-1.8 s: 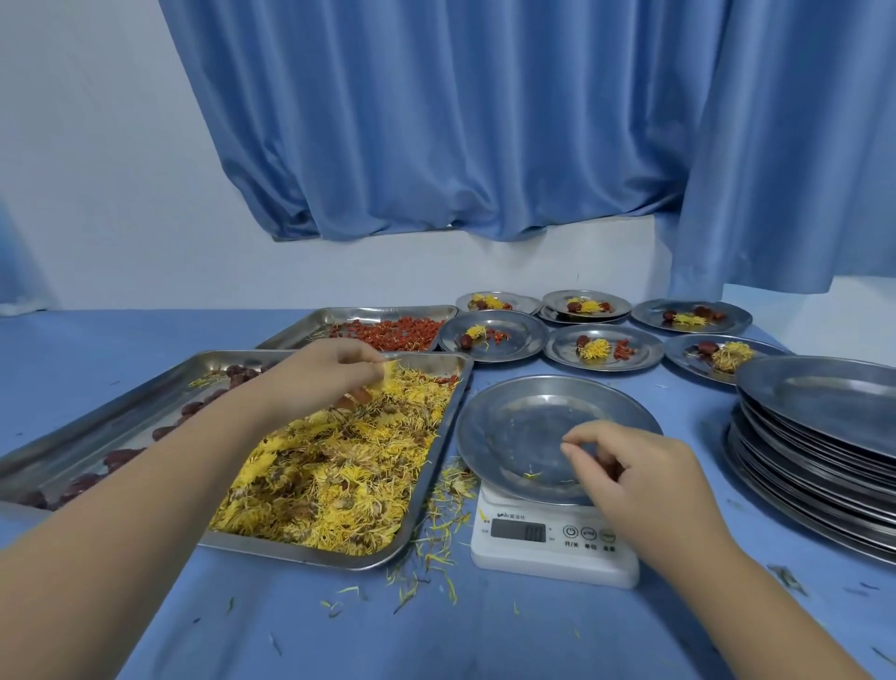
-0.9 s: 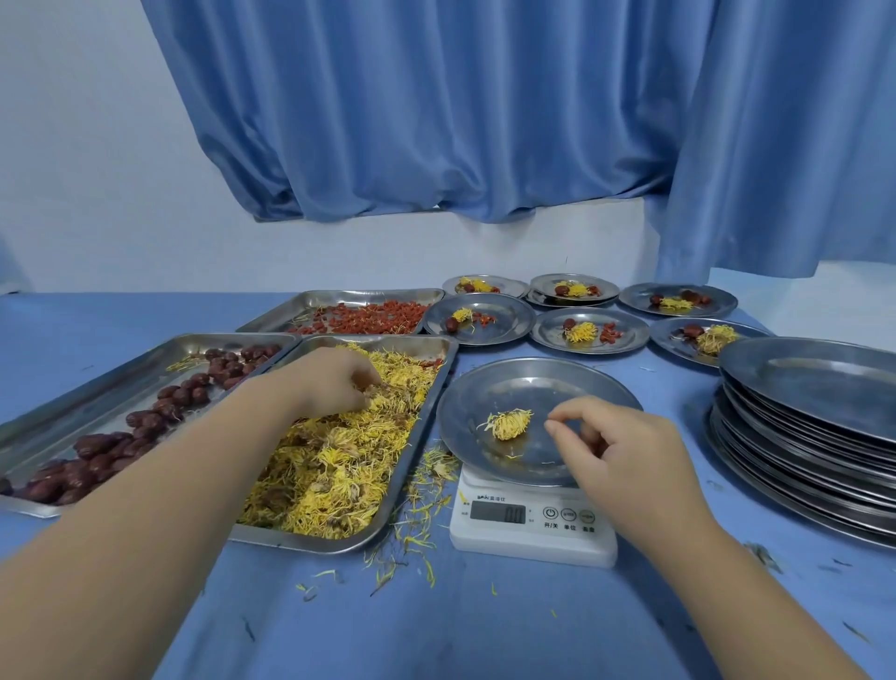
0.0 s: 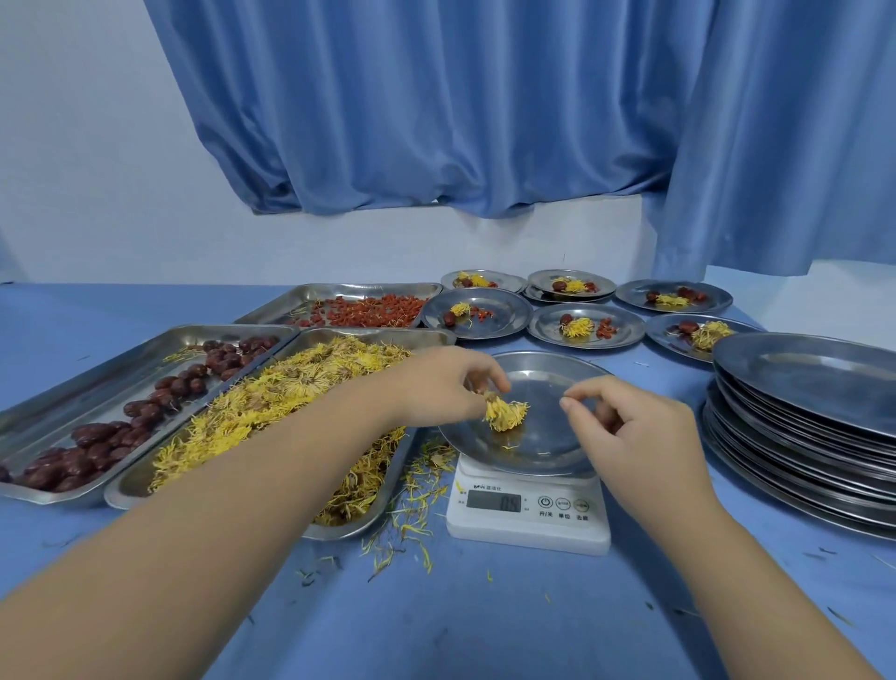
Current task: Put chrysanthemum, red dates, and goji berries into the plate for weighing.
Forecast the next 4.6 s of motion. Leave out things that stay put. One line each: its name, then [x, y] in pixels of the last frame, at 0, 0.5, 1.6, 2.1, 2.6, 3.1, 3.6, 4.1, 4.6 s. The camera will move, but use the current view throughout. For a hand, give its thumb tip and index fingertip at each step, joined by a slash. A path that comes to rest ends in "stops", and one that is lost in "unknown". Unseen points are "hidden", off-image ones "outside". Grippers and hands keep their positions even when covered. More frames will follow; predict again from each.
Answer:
yellow dried chrysanthemum: [494, 411] [493, 437] stops
dried red date: hidden hidden hidden hidden [442, 369] [481, 414] stops
left hand: [486, 404]/[510, 391] [420, 389]/[427, 376] [153, 427]/[179, 418] [212, 365]/[215, 358] [449, 374]/[456, 369] [447, 377]/[470, 372] [354, 302]/[363, 306] [393, 312]/[393, 319] [392, 323]/[397, 333]
right hand: [570, 405]/[563, 407] [495, 434]/[493, 449] [395, 446]/[423, 482] [432, 421]/[452, 463] [566, 352]/[550, 387] [548, 358]/[540, 400] [493, 276]/[492, 302] [519, 291]/[524, 317] [531, 289]/[539, 314]

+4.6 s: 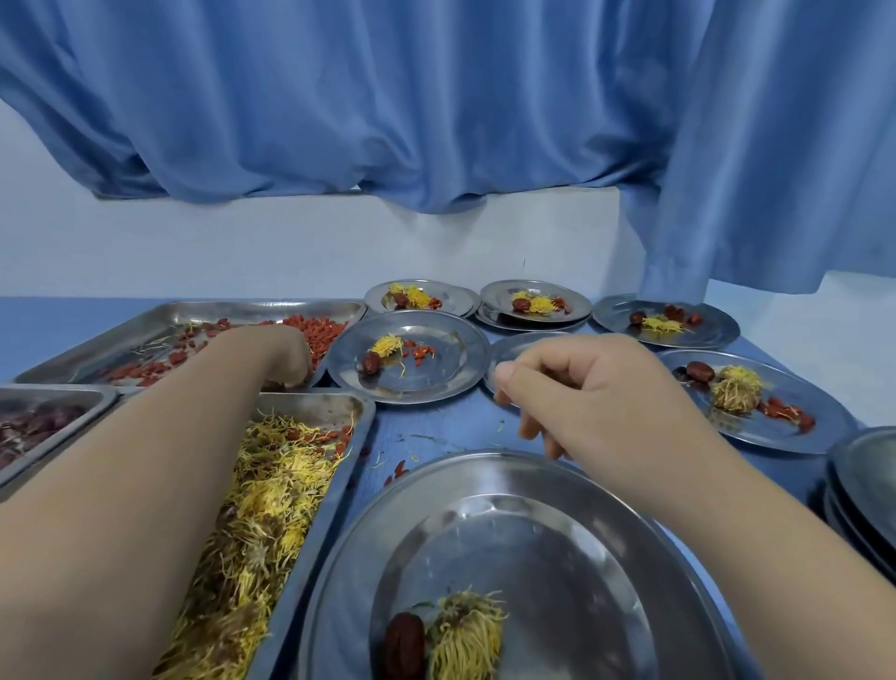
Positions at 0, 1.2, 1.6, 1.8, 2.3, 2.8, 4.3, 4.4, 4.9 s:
pinch of red goji berries: hidden [271, 329] [401, 411] [479, 485] [525, 548] stops
left hand: [284, 372]/[294, 385] [278, 339]/[283, 331] [408, 400]/[421, 390] [473, 478]/[517, 484] [498, 506]/[553, 482] [455, 473]/[484, 463] [301, 323]/[322, 336] [308, 341]/[332, 348] [276, 470]/[320, 462]
right hand: [500, 364]/[515, 411] [627, 271]/[610, 306] [668, 245]/[651, 267] [665, 239]/[648, 262] [663, 234]/[644, 251] [640, 243]/[622, 265] [553, 297]/[545, 348] [547, 293]/[544, 349] [710, 602]/[709, 645]

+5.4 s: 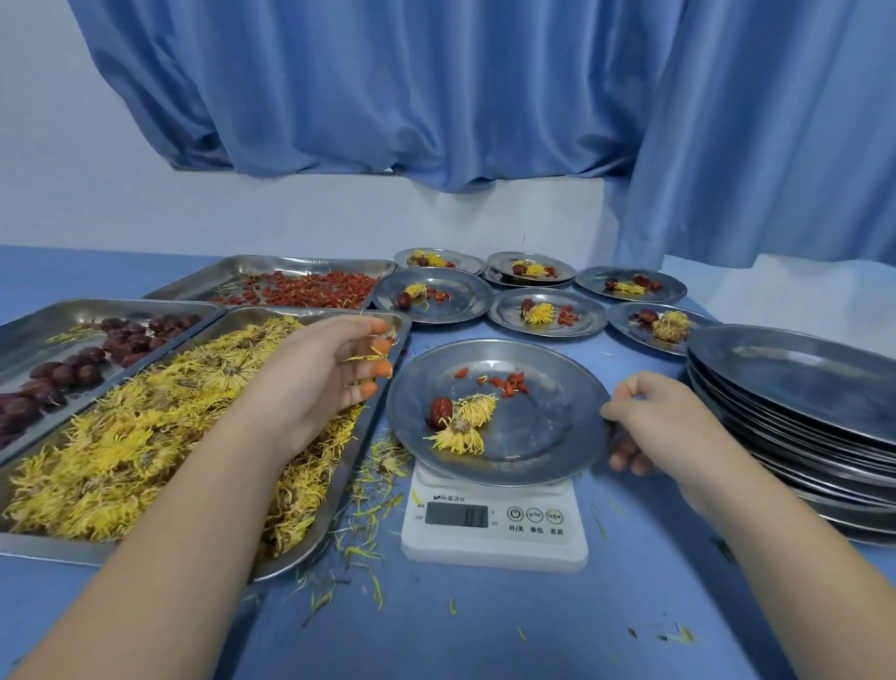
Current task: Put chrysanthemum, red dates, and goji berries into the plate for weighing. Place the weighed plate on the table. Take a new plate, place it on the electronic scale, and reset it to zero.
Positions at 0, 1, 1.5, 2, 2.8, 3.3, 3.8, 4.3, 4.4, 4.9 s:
round steel plate: [500, 411] [518, 286] [522, 291] [526, 296] [528, 315] stops
round steel plate: [805, 381] [805, 381] [805, 381] [805, 381] [805, 381] [842, 382] [851, 383] [735, 312] [643, 337] [512, 406]
left hand: [376, 324]/[391, 326] [368, 316]/[383, 314] [355, 308]/[374, 302] [358, 304]/[372, 301] [483, 351]/[506, 348] [487, 368]/[530, 375] [485, 370]/[526, 380] [436, 355]/[458, 353] [407, 343]/[418, 340] [353, 337]/[358, 323]
right hand: [607, 408]/[610, 409] [595, 306]/[600, 295] unknown

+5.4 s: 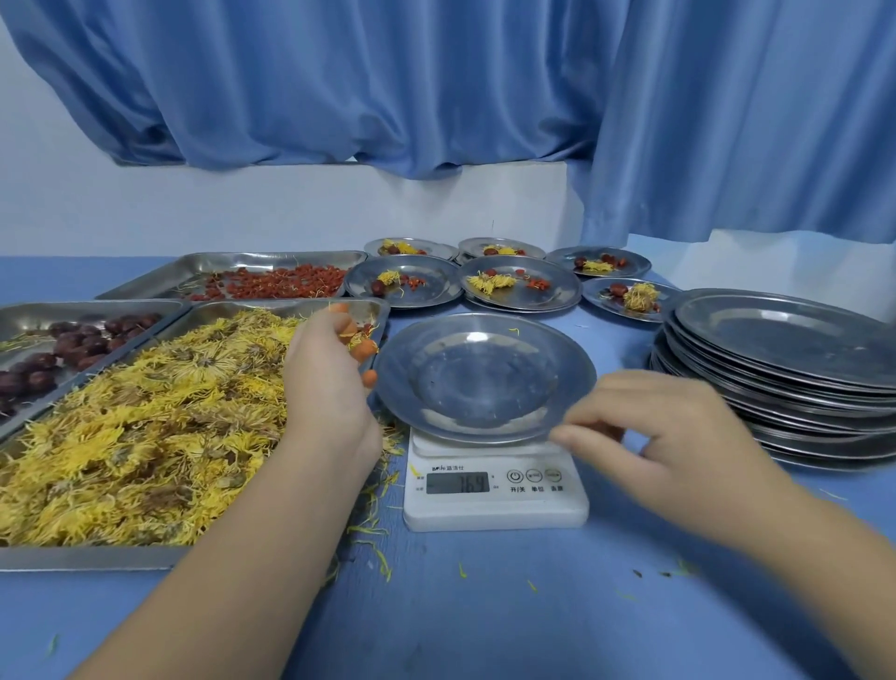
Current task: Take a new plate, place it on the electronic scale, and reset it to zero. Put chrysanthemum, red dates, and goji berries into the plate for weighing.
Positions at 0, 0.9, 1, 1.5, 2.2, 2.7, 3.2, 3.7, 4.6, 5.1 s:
yellow dried chrysanthemum: hidden hidden hidden hidden hidden [228, 364] [240, 321] [426, 332] [424, 346] [409, 353]
left hand: [341, 314]/[345, 303] [356, 305]/[365, 294] [359, 307]/[367, 292] [404, 311]/[416, 295] [330, 273]/[342, 272] [210, 366]/[239, 350] [230, 290]/[244, 278] [439, 299]/[454, 290] [430, 305]/[451, 307] [392, 310]/[408, 309]
right hand: [553, 437]/[562, 446] [534, 522]/[569, 484] [537, 517]/[571, 485] [540, 445]/[617, 459] [508, 384]/[553, 415] [498, 397]/[548, 423] [497, 402]/[553, 423] [520, 370]/[577, 398] [503, 395]/[560, 421] [493, 405]/[547, 430]

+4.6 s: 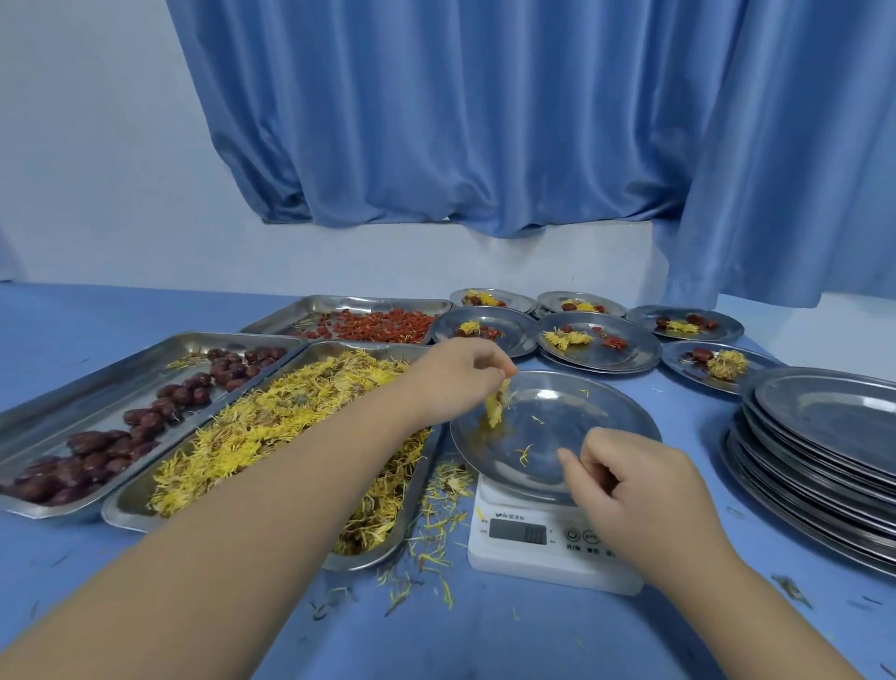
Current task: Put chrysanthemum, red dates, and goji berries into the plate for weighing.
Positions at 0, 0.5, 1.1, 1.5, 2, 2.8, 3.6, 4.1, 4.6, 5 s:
dried red date: hidden hidden hidden hidden [206, 397] [483, 398] [541, 421] stops
left hand: [503, 367]/[522, 370] [470, 368]/[484, 368] [249, 351]/[263, 353] [183, 397]/[211, 375] [209, 404]/[213, 399] [482, 405]/[504, 385] [357, 322]/[363, 318] [403, 328]/[411, 323] [399, 343]/[417, 352] [400, 342]/[412, 350]
right hand: [563, 458]/[614, 490] [553, 466]/[600, 497] [372, 455]/[393, 480] [381, 461]/[401, 488] [389, 461]/[413, 492] [567, 393]/[576, 438] [535, 315]/[542, 333] [554, 344]/[565, 364] [543, 348]/[557, 368] [548, 342]/[561, 359]

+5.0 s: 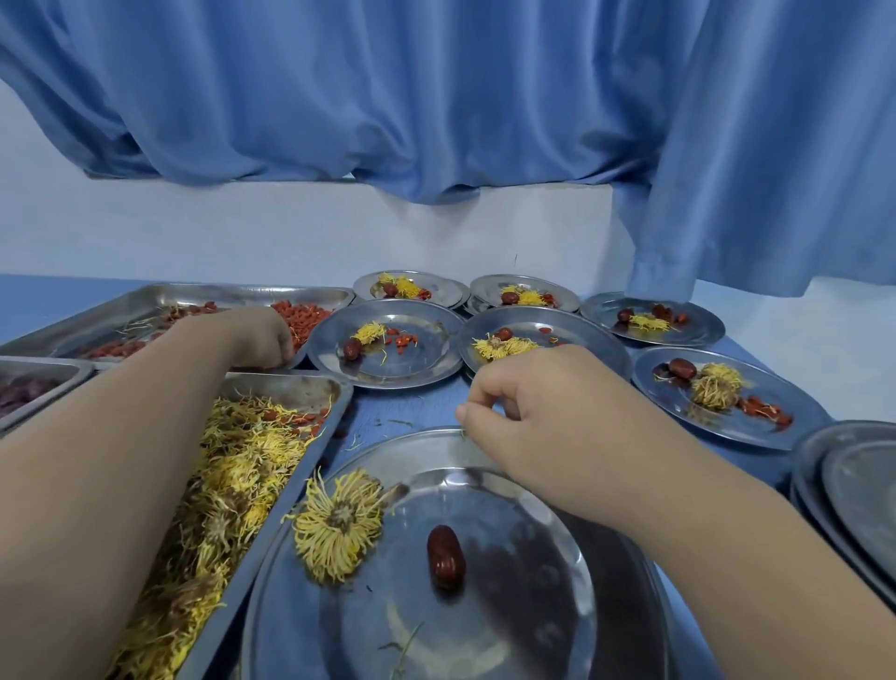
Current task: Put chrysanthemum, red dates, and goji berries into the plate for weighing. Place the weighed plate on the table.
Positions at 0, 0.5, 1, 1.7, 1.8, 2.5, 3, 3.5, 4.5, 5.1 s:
round steel plate: [455, 575] [455, 575] [455, 575] [455, 575] [455, 575] [455, 575] [455, 575] [470, 601] [694, 356] hidden
pinch of red goji berries: hidden [270, 330] [383, 357] [471, 464] [464, 487] [464, 539] stops
left hand: [265, 358]/[284, 369] [250, 345]/[268, 339] [371, 383]/[395, 363] [475, 473]/[514, 463] [485, 476]/[514, 453] [477, 448]/[500, 426] [318, 473]/[364, 441] [264, 509]/[302, 462] [301, 482]/[409, 452] [301, 481]/[416, 444]
right hand: [460, 398]/[484, 428] [469, 381]/[505, 424] [494, 353]/[525, 401] [527, 312]/[553, 356] [540, 308]/[562, 354] outside [687, 656]/outside outside [686, 397]/[673, 378] unknown

